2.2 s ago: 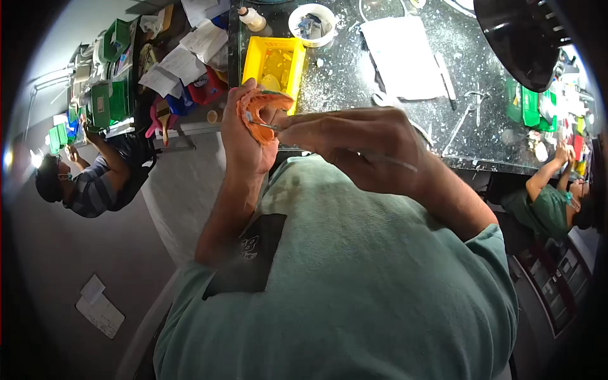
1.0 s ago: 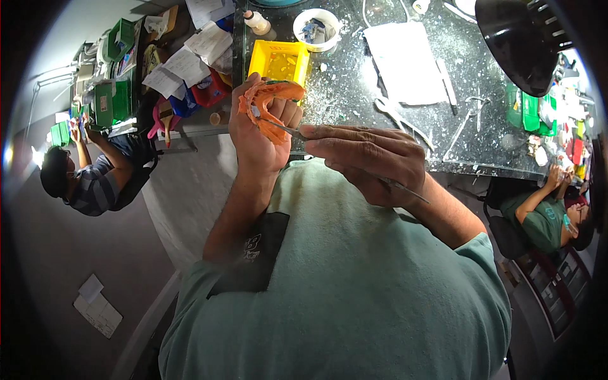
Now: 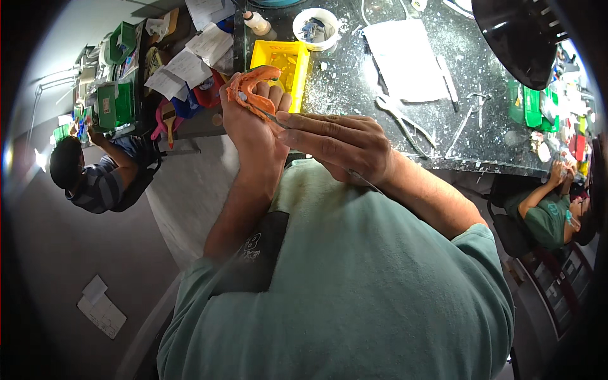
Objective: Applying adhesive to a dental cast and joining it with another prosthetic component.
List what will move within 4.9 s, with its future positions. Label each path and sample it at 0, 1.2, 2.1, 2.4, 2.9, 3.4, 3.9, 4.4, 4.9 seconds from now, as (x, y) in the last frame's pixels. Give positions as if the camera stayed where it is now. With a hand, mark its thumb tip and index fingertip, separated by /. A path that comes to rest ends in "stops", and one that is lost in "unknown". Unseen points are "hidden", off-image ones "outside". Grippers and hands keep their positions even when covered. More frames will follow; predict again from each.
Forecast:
orange dental impression tray: (249, 91) (265, 92) (266, 102) (261, 106) (264, 84) (284, 84) (235, 62) (249, 78) (226, 71)
metal wax carver: (313, 145) (321, 134) (344, 113) (373, 94) (386, 95) (392, 98) (387, 103) stops
left hand: (232, 76)/(255, 96) (243, 82)/(267, 74) (260, 85)/(265, 108) (249, 83)/(258, 98) (255, 80)/(273, 83) (274, 86)/(281, 87) (227, 76)/(237, 70) (234, 80)/(241, 82) (230, 83)/(236, 86)
right hand: (306, 154)/(290, 133) (309, 138)/(294, 118) (326, 117)/(315, 95) (372, 92)/(355, 76) (394, 89)/(371, 87) (402, 91)/(380, 90) (392, 93)/(371, 95) (390, 96)/(372, 98) (396, 98)/(378, 98)

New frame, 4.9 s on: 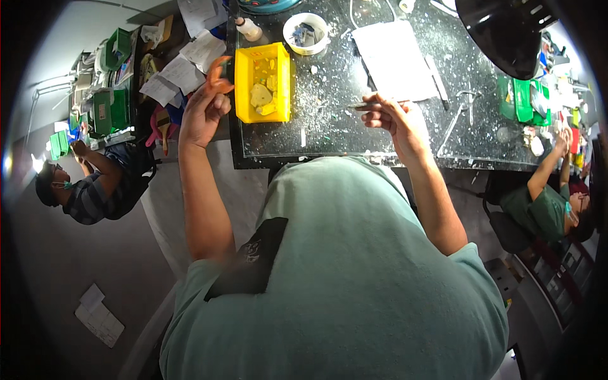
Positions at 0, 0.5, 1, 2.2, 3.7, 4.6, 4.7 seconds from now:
orange dental impression tray: (219, 76) (240, 89) (231, 105) (244, 115) (245, 114) (256, 115) (255, 114)
metal wax carver: (378, 106) (382, 102) (369, 99) (399, 148) (368, 184) (369, 186) (369, 192)
left hand: (223, 88)/(228, 91) (221, 93)/(226, 98) (208, 100)/(222, 89) (193, 129)/(195, 111) (194, 150)/(192, 144) (206, 146)/(201, 140) (207, 146)/(204, 140)
right hand: (384, 97)/(366, 99) (391, 91)/(374, 95) (394, 88)/(374, 92) (434, 154)/(414, 119) (362, 182)/(356, 185) (356, 182)/(351, 185) (352, 180)/(345, 189)

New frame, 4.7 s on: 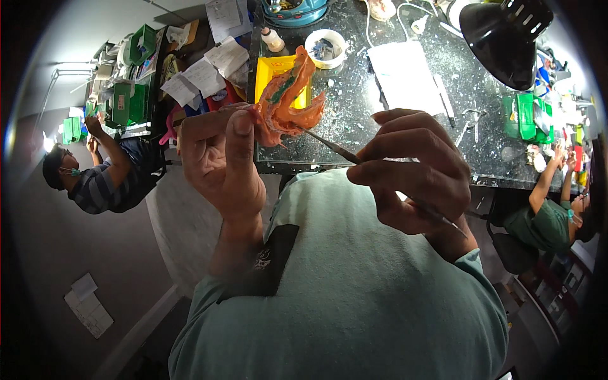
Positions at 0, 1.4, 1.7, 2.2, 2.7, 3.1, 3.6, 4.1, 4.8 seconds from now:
orange dental impression tray: (287, 101) (279, 149) (280, 148) (299, 162) (317, 187) (318, 188) (314, 189) (313, 170) (283, 136)
metal wax carver: (382, 177) (429, 144) (426, 147) (447, 70) (406, 126) (399, 128) (396, 131) (376, 120) (414, 121)
left hand: (241, 122)/(237, 118) (234, 126)/(250, 130) (237, 123)/(251, 131) (254, 124)/(265, 138) (285, 164)/(274, 160) (289, 163)/(277, 160) (284, 154)/(280, 160) (292, 118)/(294, 143) (277, 108)/(300, 103)
right hand: (367, 168)/(361, 170) (453, 173)/(435, 142) (444, 166)/(438, 140) (458, 136)/(416, 93) (350, 175)/(348, 147) (348, 171)/(347, 148) (344, 171)/(342, 152) (337, 154)/(341, 144) (428, 124)/(392, 99)

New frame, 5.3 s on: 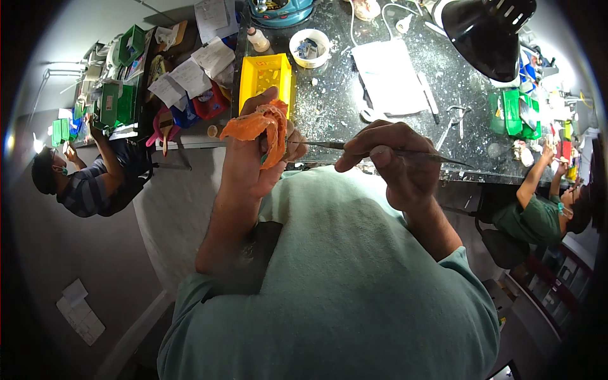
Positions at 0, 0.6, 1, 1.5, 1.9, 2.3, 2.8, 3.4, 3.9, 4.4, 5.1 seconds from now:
orange dental impression tray: (261, 129) (266, 131) (264, 131) (264, 129) (260, 118) (265, 103) (256, 102) (201, 119) (198, 106) (221, 105) (242, 90)
metal wax carver: (380, 151) (380, 149) (380, 150) (383, 148) (386, 134) (402, 110) (359, 145) (343, 133) stops
small gray dental cast fragment: hidden hidden hidden hidden hidden hidden hidden hidden (286, 85) (298, 73) (371, 120)
left hand: (251, 105)/(275, 86) (256, 106)/(280, 92) (251, 108)/(274, 92) (247, 108)/(276, 96) (258, 94)/(273, 115) (256, 91)/(270, 108) (263, 115)/(270, 110) (209, 132)/(214, 124) (195, 121)/(205, 115) (218, 120)/(225, 115) (230, 103)/(234, 98)
right hand: (373, 152)/(355, 144) (368, 147)/(350, 143) (374, 151)/(355, 144) (383, 148)/(363, 139) (407, 139)/(381, 125) (411, 113)/(394, 102) (355, 155)/(355, 136) (321, 134)/(324, 105) (289, 85)/(289, 84) (301, 73)/(304, 65) (385, 106)/(372, 106)

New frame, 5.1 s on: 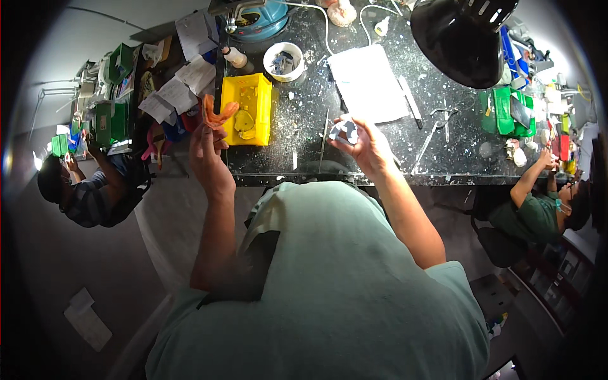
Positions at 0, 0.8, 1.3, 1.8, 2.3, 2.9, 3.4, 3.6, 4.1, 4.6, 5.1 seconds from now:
orange dental impression tray: (217, 114) (203, 118) (221, 114) (228, 115) (228, 110) (219, 115) (212, 115) (222, 136) (300, 161) (288, 168) (288, 168)
small gray dental cast fragment: (345, 132) (308, 122) (317, 158) (380, 123) (414, 106) (406, 108) (297, 108) (317, 112) (341, 139) (338, 131) (339, 150)
white paper sheet: (369, 84) (369, 84) (369, 84) (370, 79) (375, 65) (372, 69) (360, 69) stops
left hand: (206, 128)/(211, 122) (201, 125)/(209, 120) (213, 119)/(221, 113) (219, 119)/(227, 114) (219, 115)/(226, 111) (219, 118)/(226, 113) (209, 117)/(217, 112) (222, 130)/(232, 130) (299, 153)/(297, 150) (264, 115)/(263, 96) (261, 123)/(259, 110)
right hand: (357, 117)/(346, 117) (297, 105)/(296, 110) (307, 129)/(295, 132) (383, 106)/(395, 114) (411, 88)/(408, 84) (399, 112)/(409, 107) (296, 119)/(299, 105) (313, 120)/(321, 109) (337, 142)/(342, 131) (338, 137)/(345, 130) (340, 151)/(346, 137)

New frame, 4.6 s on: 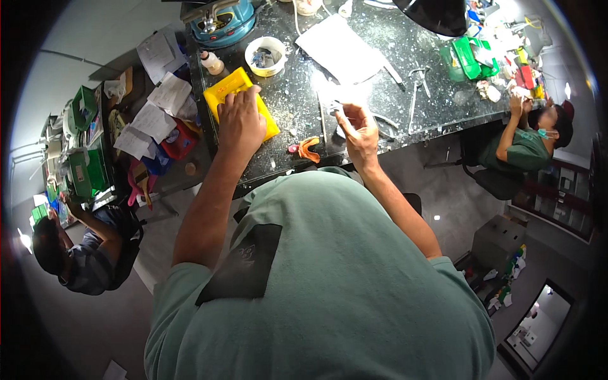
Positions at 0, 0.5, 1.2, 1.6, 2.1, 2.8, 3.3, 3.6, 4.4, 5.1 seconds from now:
small gray dental cast fragment: (337, 108) (346, 124) (324, 122) (316, 127) (315, 133) (316, 133) (326, 120) (321, 117) (303, 136) (308, 131)
gray arch-shaped dental cast: hidden hidden (270, 132) (281, 130) (277, 117) (280, 121) (277, 122) (282, 127) (280, 126) (282, 122)
left hand: (259, 110)/(255, 90) (254, 123)/(248, 110) (274, 147)/(268, 118) (284, 146)/(279, 117) (260, 124)/(272, 104) (263, 128)/(276, 105) (260, 128)/(274, 103) (259, 127)/(277, 105) (257, 114)/(279, 98) (258, 117)/(274, 97)
right hand: (340, 114)/(344, 106) (347, 125)/(348, 111) (333, 121)/(328, 107) (322, 131)/(316, 115) (325, 134)/(314, 121) (327, 135)/(323, 122) (336, 127)/(328, 109) (334, 123)/(325, 104) (308, 148)/(316, 128) (313, 144)/(307, 115)

